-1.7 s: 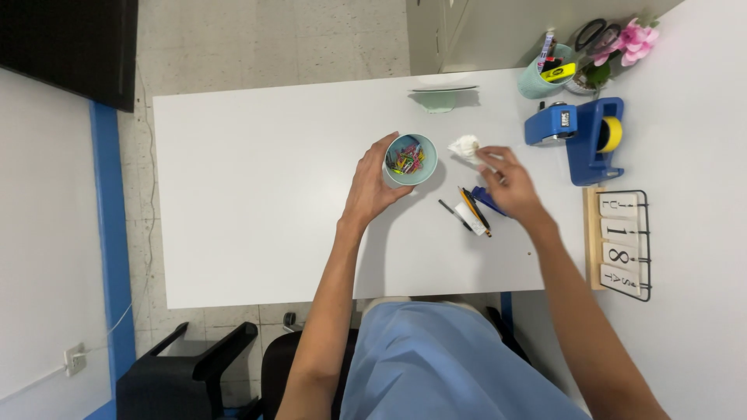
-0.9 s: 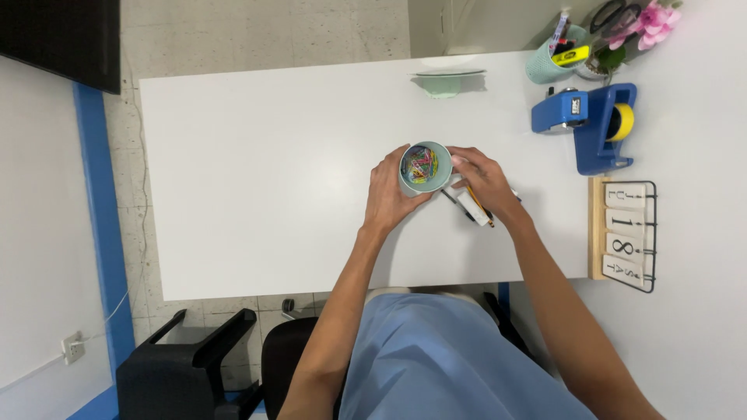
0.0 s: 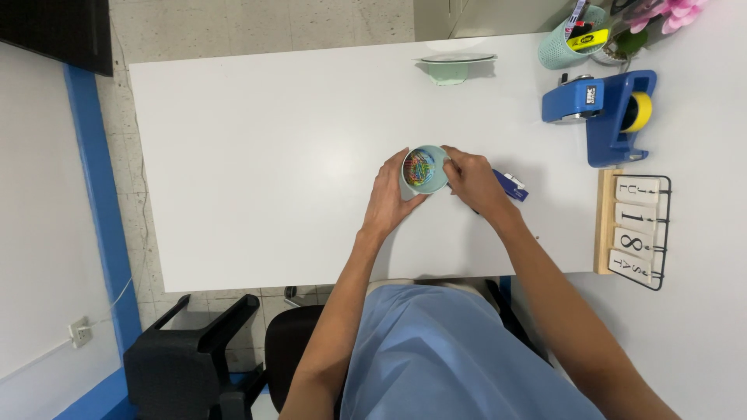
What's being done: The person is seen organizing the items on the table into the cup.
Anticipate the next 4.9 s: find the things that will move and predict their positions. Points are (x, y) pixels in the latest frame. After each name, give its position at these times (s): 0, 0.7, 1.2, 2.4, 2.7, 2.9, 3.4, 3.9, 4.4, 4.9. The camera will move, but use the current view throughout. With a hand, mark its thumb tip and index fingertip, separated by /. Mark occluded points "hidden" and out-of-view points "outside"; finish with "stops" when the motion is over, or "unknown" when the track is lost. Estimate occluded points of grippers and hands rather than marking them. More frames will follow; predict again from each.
mint green mesh cup: (425, 170) (405, 188) (417, 193) (422, 182) (423, 182) (424, 182) (424, 183) (420, 183) (420, 177) (420, 177)
small dark blue stapler: (510, 186) (510, 186) (511, 194) (451, 206) (441, 204) (435, 200) (440, 194) stops
yellow pencil: (494, 204) (494, 204) (494, 204) (494, 204) (494, 204) (494, 204) (494, 204) (511, 199) (522, 201) (513, 212)
black pen: (500, 198) (500, 198) (500, 198) (500, 198) (500, 198) (500, 198) (500, 198) (509, 192) (519, 194) (513, 212)
clear pen with black cap: (463, 197) (463, 197) (463, 197) (463, 197) (463, 197) (463, 197) (463, 197) (463, 197) (463, 197) (485, 201)
bunch of colorful paper clips: (418, 170) (402, 188) (414, 191) (420, 183) stops
left hand: (431, 195)/(405, 148) (422, 210)/(391, 172) (438, 216)/(399, 177) (427, 212)/(414, 167) (425, 213)/(416, 168) (424, 214)/(416, 167) (431, 215)/(408, 164) (429, 212)/(399, 169) (411, 226)/(393, 219) (482, 194)/(466, 194)
right hand: (446, 162)/(439, 149) (488, 207)/(495, 197) (503, 199)/(510, 184) (473, 201)/(446, 200) (457, 206)/(442, 206) (459, 211)/(439, 210) (516, 180)/(510, 173) (502, 197)/(507, 190) (507, 196)/(513, 191) (499, 205)/(505, 205)

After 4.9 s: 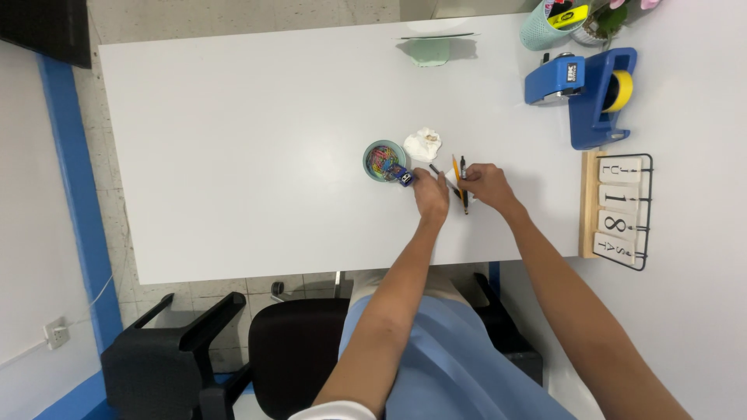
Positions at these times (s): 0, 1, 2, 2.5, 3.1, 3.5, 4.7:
yellow pencil: (459, 181) (400, 187) (295, 181) (290, 182) (265, 171) (224, 153) (240, 131)
black pen: (465, 184) (425, 176) (352, 164) (354, 167) (347, 170) hidden hidden
clear pen with black cap: (445, 180) (397, 193) (294, 187) (292, 200) (272, 187) (247, 168) (271, 137)
left hand: (442, 174)/(428, 174) (429, 184)/(428, 176) (340, 166)/(348, 172) (337, 169)/(345, 173) (324, 154)/(332, 160) (336, 153)/(337, 148) (361, 157)/(354, 141)
right hand: (458, 184)/(465, 184) (430, 175)/(422, 172) (365, 168)/(360, 161) (370, 167)/(373, 167) (353, 161)/(346, 151) (323, 160)/(321, 137) (356, 119)/(360, 81)

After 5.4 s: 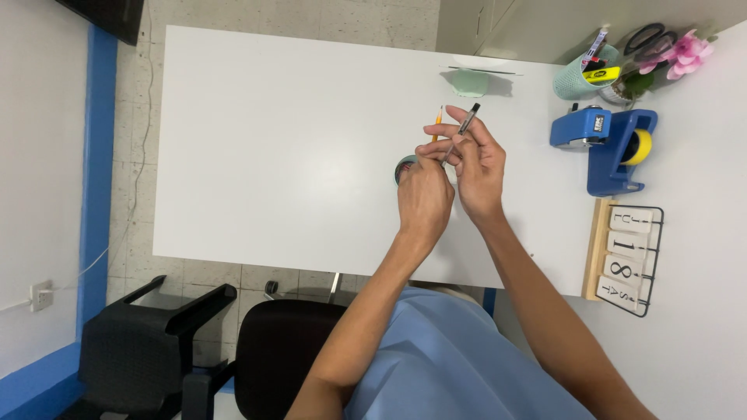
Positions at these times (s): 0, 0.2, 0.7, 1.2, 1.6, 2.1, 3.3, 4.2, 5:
mint green mesh cup: (406, 170) (406, 170) (406, 170) (406, 170) (406, 170) (425, 168) (433, 161) (428, 170) (427, 171)
yellow pencil: (438, 126) (432, 136) (369, 158) (381, 182) (386, 178) (385, 165) (401, 147) stops
clear pen with black cap: (461, 132) (462, 129) (429, 161) (423, 186) (419, 189) (425, 191) (422, 181) (439, 165) (443, 163)
left hand: (438, 169)/(433, 163) (434, 153)/(425, 157) (376, 179)/(366, 174) (387, 188)/(395, 197) (406, 184)/(398, 195) (409, 170)/(394, 186) (413, 164)/(398, 172) (417, 162)/(396, 172) (419, 158)/(398, 168)
right hand: (460, 137)/(447, 110) (474, 119)/(453, 112) (444, 168)/(443, 160) (428, 201)/(433, 193) (413, 197)/(418, 191) (409, 197)/(419, 189) (414, 201)/(416, 184) (447, 159)/(444, 151) (456, 163)/(452, 156)

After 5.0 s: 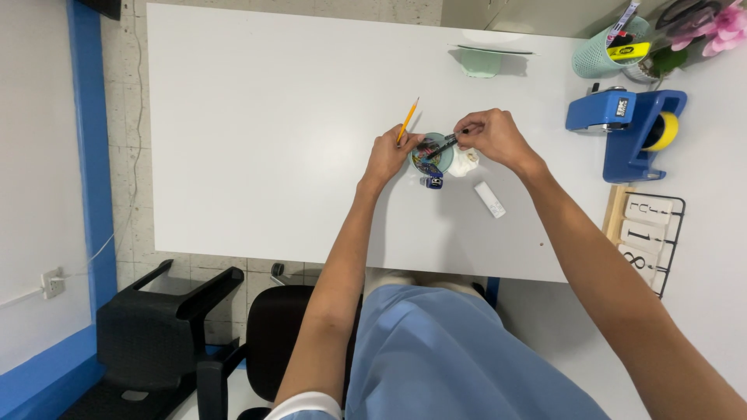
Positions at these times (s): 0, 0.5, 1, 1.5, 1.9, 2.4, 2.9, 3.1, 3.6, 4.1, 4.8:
mint green mesh cup: (432, 154) (434, 153) (432, 154) (432, 152) (432, 152) (432, 150) (424, 206) stops
yellow pencil: (406, 123) (409, 121) (409, 123) (407, 120) (410, 120) (409, 119) (402, 119) (408, 115) (380, 170) (360, 205) (372, 194)
black pen: (421, 161) (433, 150) (433, 151) (433, 146) (432, 145) (434, 144) (435, 151) (435, 151) (435, 151) (435, 151) (432, 219)
clear pen with black cap: (448, 141) (448, 145) (446, 141) (446, 141) (413, 249) stops
left hand: (423, 136)/(401, 148) (426, 135)/(402, 147) (425, 136)/(404, 148) (423, 133)/(403, 145) (423, 138)/(405, 143) (419, 134)/(404, 144) (399, 104)/(412, 126) (398, 100)/(429, 105) (369, 161)/(385, 167) (355, 192)/(362, 212) (366, 202)/(348, 212)
right hand: (462, 141)/(458, 134) (461, 144)/(458, 137) (450, 144)/(445, 135) (454, 141)/(451, 124) (450, 137)/(449, 131) (453, 135)/(453, 134) (449, 115)/(450, 112) (444, 135)/(439, 113) (453, 206)/(468, 171) (456, 249)/(459, 241) (421, 263)/(441, 237)

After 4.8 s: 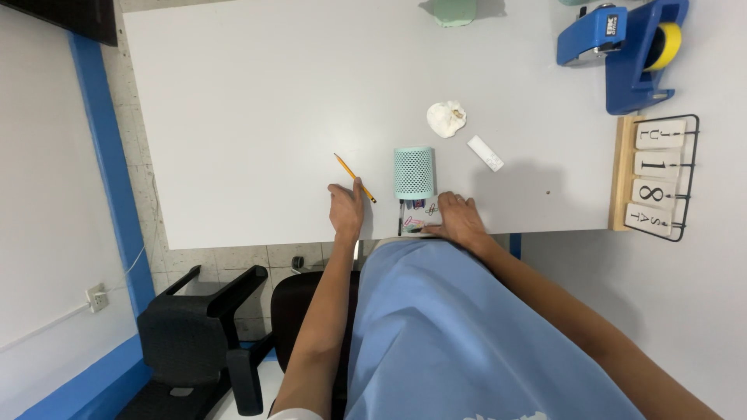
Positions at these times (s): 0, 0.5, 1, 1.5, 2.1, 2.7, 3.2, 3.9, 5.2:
mint green mesh cup: (414, 173) (419, 170) (418, 154) (408, 146) (395, 145) (398, 129) stops
small dark blue stapler: (414, 203) (414, 203) (424, 186) (421, 168) (416, 148) (475, 161) (478, 162) (470, 119) (470, 119)
black pen: (421, 181) (429, 220) (440, 215) (440, 215) (440, 215) (440, 215) (440, 215) (482, 208) (488, 142)
clear pen with black cap: (400, 218) (400, 218) (400, 218) (400, 218) (400, 218) (400, 218) (410, 179) (391, 149) (391, 149)
bunch of colorful paper clips: (416, 220) (416, 220) (416, 220) (416, 220) (416, 220) (416, 220) (416, 220) (441, 206) (382, 135)
left hand: (359, 179)/(343, 192) (424, 206)/(409, 153) (408, 179)/(403, 135) (398, 150)/(384, 129) (387, 148)/(387, 146) (398, 184)/(388, 187) (400, 189)/(394, 181) (420, 212)/(428, 197) (361, 131)/(376, 121)
right hand: (425, 233)/(442, 203) (434, 207)/(447, 187) (424, 187)/(437, 184) (424, 163)/(433, 156) (418, 152)/(419, 134) (498, 162)/(495, 159) (491, 171)/(503, 159) (482, 216)/(487, 208) (376, 132)/(386, 132)

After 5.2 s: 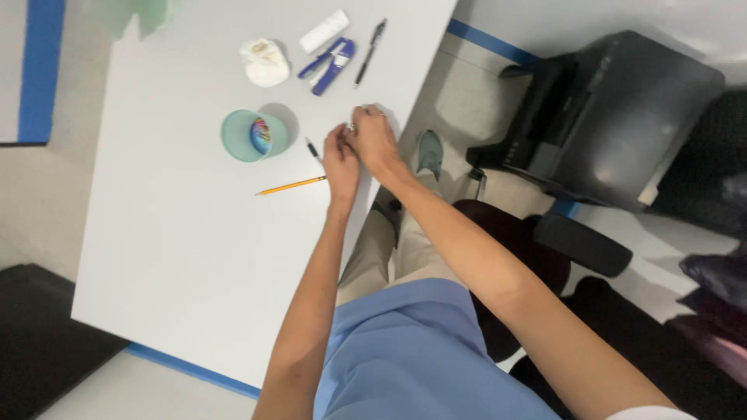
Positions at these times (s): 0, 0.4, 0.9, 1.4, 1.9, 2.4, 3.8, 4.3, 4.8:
mint green mesh cup: (253, 134) (253, 134) (311, 73) (315, 76) (331, 65) (336, 64) (246, 73) (246, 73) hidden
bunch of colorful paper clips: (351, 127) (366, 98) (330, 87) (336, 85) (343, 74) (341, 71) (253, 79) hidden hidden
left hand: (344, 144)/(343, 126) (345, 147)/(344, 131) (313, 98)/(296, 96) (318, 96)/(323, 94) (328, 80)/(325, 81) (330, 76)/(324, 77) (321, 103)/(301, 69) (314, 112)/(305, 102) (314, 110)/(315, 122)
right hand: (351, 131)/(356, 121) (373, 96)/(372, 90) (396, 53)/(399, 53) (415, 73)/(422, 75) (406, 95)/(411, 82) (394, 94)/(403, 90) (403, 34)/(397, 33) (342, 56)/(339, 53) (347, 91)/(328, 77)

